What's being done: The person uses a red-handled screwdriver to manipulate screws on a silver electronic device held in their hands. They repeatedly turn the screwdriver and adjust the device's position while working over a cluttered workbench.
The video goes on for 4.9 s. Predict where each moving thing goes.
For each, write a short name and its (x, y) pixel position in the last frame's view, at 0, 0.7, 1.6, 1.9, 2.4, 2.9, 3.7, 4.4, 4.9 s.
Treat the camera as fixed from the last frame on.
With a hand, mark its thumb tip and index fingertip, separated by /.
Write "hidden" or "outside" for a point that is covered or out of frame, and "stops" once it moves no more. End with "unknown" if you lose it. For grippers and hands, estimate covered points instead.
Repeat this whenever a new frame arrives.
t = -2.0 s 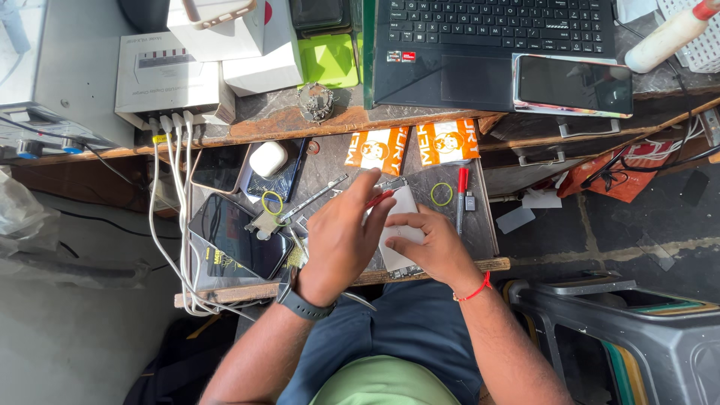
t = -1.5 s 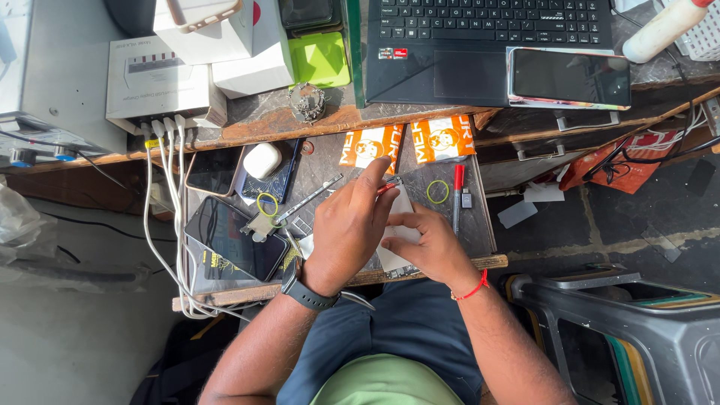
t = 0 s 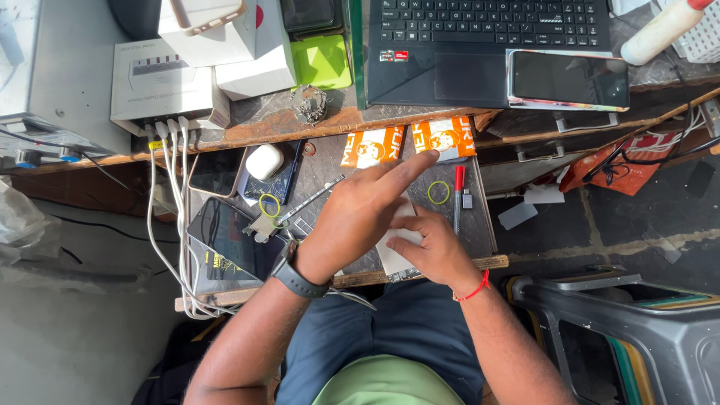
red-handled screwdriver: hidden hidden hidden hidden hidden (332, 211) (345, 227) (356, 235) (363, 231)
silver phone body: (398, 234) (399, 238) (395, 250) (396, 255) (397, 243) (453, 201) (409, 222) stops
left hand: (401, 201)/(428, 151) (401, 194)/(420, 155) (388, 216)/(402, 165) (391, 228)/(401, 166) (382, 199)/(405, 144) (348, 214)/(330, 175) (355, 227)/(328, 190) (366, 240)/(338, 202) (376, 236)/(350, 204)
right hand: (388, 243)/(385, 229) (389, 244)/(383, 231) (387, 249)/(381, 233) (387, 251)/(383, 237) (391, 252)/(382, 240) (457, 203)/(452, 190) (400, 244)/(399, 225) (402, 242)/(403, 237) (402, 241)/(402, 235)

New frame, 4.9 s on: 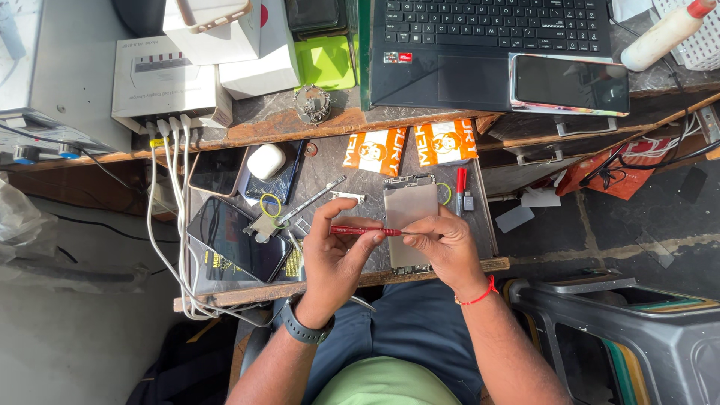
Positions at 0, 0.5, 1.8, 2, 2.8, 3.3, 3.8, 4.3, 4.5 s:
red-handled screwdriver: (367, 231) (364, 241) (359, 195) (372, 190) hidden hidden hidden hidden (347, 216)
silver phone body: (412, 223) (415, 222) (408, 224) (408, 224) (407, 228) (406, 230) (408, 229) (430, 212) (427, 215)
left hand: (379, 235)/(354, 203) (381, 244)/(358, 215) (375, 194)/(359, 165) (377, 197)/(378, 159) (371, 195)/(385, 157) (364, 206)/(385, 162) (368, 203)/(387, 164) (369, 222)/(369, 184) (363, 223)/(349, 181)
right hand: (405, 241)/(405, 235) (402, 241)/(403, 232) (397, 241)/(395, 221) (398, 242)/(396, 220) (397, 244)/(396, 223) (398, 242)/(397, 224) (399, 244)/(398, 224) (423, 215)/(423, 207) (415, 222)/(417, 212)

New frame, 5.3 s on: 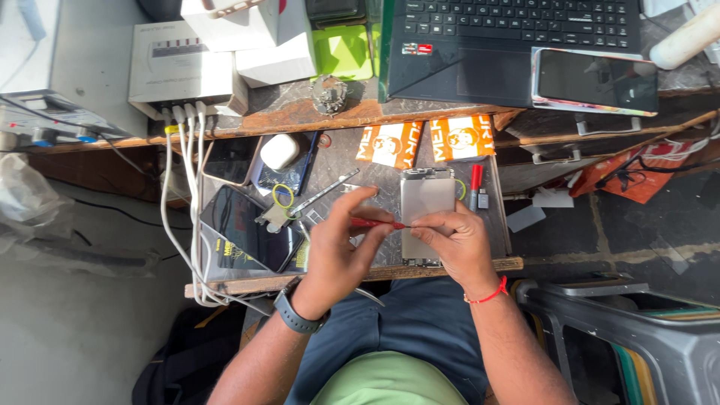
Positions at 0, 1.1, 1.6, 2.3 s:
red-handled screwdriver: (372, 223) (370, 218) (383, 194) hidden
left hand: (387, 229)/(373, 188) (384, 219)/(365, 185) (398, 194)/(385, 172) (399, 192)/(412, 149)
right hand: (413, 233)/(416, 225) (409, 243)/(412, 223) stops

